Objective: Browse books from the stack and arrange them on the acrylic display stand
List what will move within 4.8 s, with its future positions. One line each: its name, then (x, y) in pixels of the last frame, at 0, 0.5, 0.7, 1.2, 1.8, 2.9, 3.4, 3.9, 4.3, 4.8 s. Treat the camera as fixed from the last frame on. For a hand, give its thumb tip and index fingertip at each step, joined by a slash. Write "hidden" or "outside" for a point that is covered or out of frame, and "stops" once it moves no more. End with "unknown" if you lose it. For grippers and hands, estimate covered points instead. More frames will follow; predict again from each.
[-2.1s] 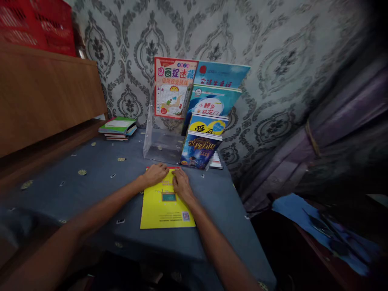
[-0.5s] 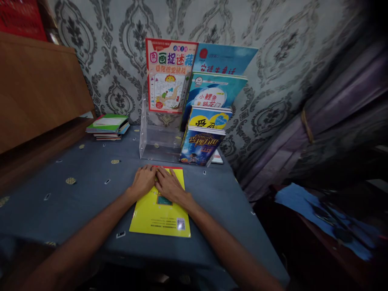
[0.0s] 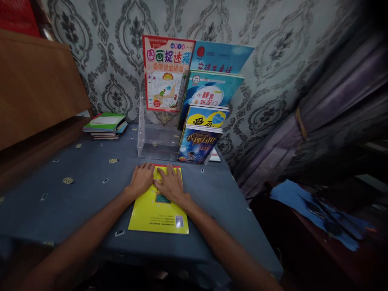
yellow math workbook: (161, 196) (161, 196) (161, 196) (156, 190) (155, 190) (156, 189) (154, 186) stops
left hand: (151, 173)/(154, 171) (151, 173)/(154, 170) (151, 172)/(154, 170) (149, 167)/(152, 166) (170, 177)/(179, 174) (171, 176)/(175, 176) (169, 173)/(173, 173) (168, 171)/(172, 171) (165, 180)/(173, 176) (166, 193)/(176, 193)
right hand: (154, 181)/(158, 169) (169, 178)/(169, 170) (173, 176)/(170, 168) (179, 171)/(171, 164) (181, 171)/(173, 159) (183, 177)/(175, 167) (178, 181)/(170, 171) (177, 179)/(170, 168) (180, 179)/(175, 160) (178, 179)/(172, 165)

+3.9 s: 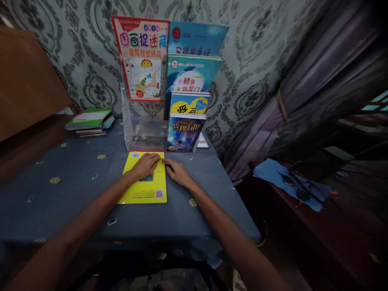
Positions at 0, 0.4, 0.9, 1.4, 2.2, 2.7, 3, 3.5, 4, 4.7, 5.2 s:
yellow math workbook: (144, 175) (144, 175) (143, 175) (143, 175) (142, 175) (143, 176) (143, 176) (145, 182) (133, 184) (133, 171) (132, 171)
left hand: (157, 162)/(162, 161) (155, 170)/(163, 166) (156, 181)/(166, 181) (155, 199)/(166, 200) (153, 206)/(165, 203) (120, 189)/(132, 181) (117, 181)/(128, 177) (120, 197)/(129, 191) (128, 205)/(134, 192) (133, 189)/(137, 178) (134, 190)/(137, 179)
right hand: (167, 168)/(159, 159) (169, 167)/(164, 150) (168, 168)/(161, 155) (167, 168)/(159, 159) (156, 182)/(155, 164) (155, 182)/(155, 165) (156, 182)/(155, 166) (157, 175)/(152, 166) (134, 172)/(129, 165) (133, 166)/(127, 162) (156, 166)/(152, 159)

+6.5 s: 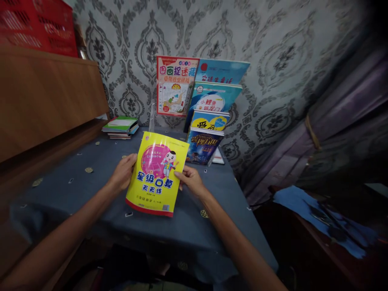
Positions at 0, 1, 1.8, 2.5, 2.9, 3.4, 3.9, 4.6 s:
yellow math workbook: (158, 172) (154, 187) (153, 188) (153, 186) (154, 186) (153, 186) (154, 185) (154, 183)
left hand: (141, 155)/(141, 160) (151, 165)/(152, 167) (151, 165)/(153, 165) (166, 171)/(174, 169) (167, 174)/(177, 173) (167, 176)/(175, 179) (168, 211)/(176, 194) (167, 216)/(174, 194)
right hand: (174, 173)/(170, 172) (178, 172)/(176, 175) (167, 174)/(166, 167) (177, 166)/(174, 158) (176, 166)/(172, 160) (177, 171)/(171, 164) stops

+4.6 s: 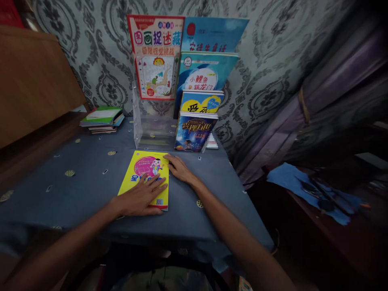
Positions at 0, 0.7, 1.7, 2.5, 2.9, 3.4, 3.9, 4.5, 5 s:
yellow math workbook: (145, 179) (147, 173) (147, 174) (135, 171) (135, 167) stops
left hand: (162, 213)/(168, 187) (162, 206)/(168, 180) (163, 213)/(170, 197) (128, 190)/(134, 189) (126, 184)/(134, 180) (156, 181)/(157, 175) (154, 175)/(155, 174) (154, 177)/(155, 176) (153, 177)/(157, 173)
right hand: (169, 166)/(161, 157) (167, 166)/(161, 157) (163, 169)/(161, 158) (161, 170)/(157, 167) (162, 168)/(157, 166) (163, 166)/(157, 163) (162, 167)/(157, 165) (162, 167)/(158, 165) (156, 177)/(155, 170)

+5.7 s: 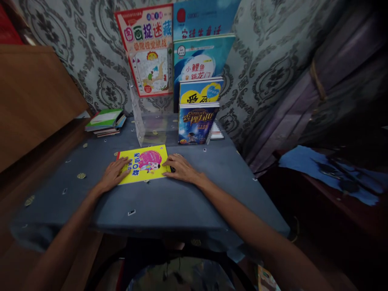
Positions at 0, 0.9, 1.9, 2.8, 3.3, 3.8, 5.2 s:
yellow math workbook: (142, 164) (141, 164) (150, 177) (150, 170) stops
left hand: (130, 170)/(131, 161) (129, 160)/(130, 154) (137, 199)/(127, 192) (143, 193)/(133, 188) (145, 195)/(142, 173) (163, 160)/(165, 154) (165, 158)/(168, 153)
right hand: (162, 174)/(161, 167) (163, 178)/(160, 167) (173, 161)/(170, 160) (163, 159)/(164, 152) (161, 178)/(162, 164) (161, 178)/(161, 164) (168, 199)/(160, 170)

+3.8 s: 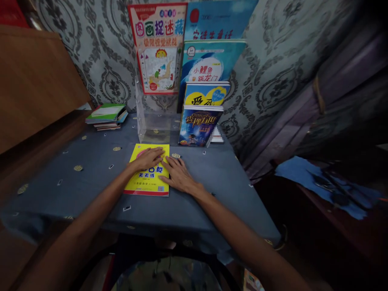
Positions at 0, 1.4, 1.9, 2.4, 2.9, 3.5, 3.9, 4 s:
left hand: (163, 158)/(165, 152) (165, 156)/(168, 152) (166, 154)/(170, 151) (161, 156)/(164, 150) (140, 154)/(143, 148) stops
right hand: (159, 176)/(161, 162) (165, 197)/(159, 168) (164, 197)/(158, 168) (164, 198)/(160, 169) (164, 190)/(161, 166) (157, 158)/(161, 148) (157, 176)/(159, 156) (159, 191)/(158, 164)

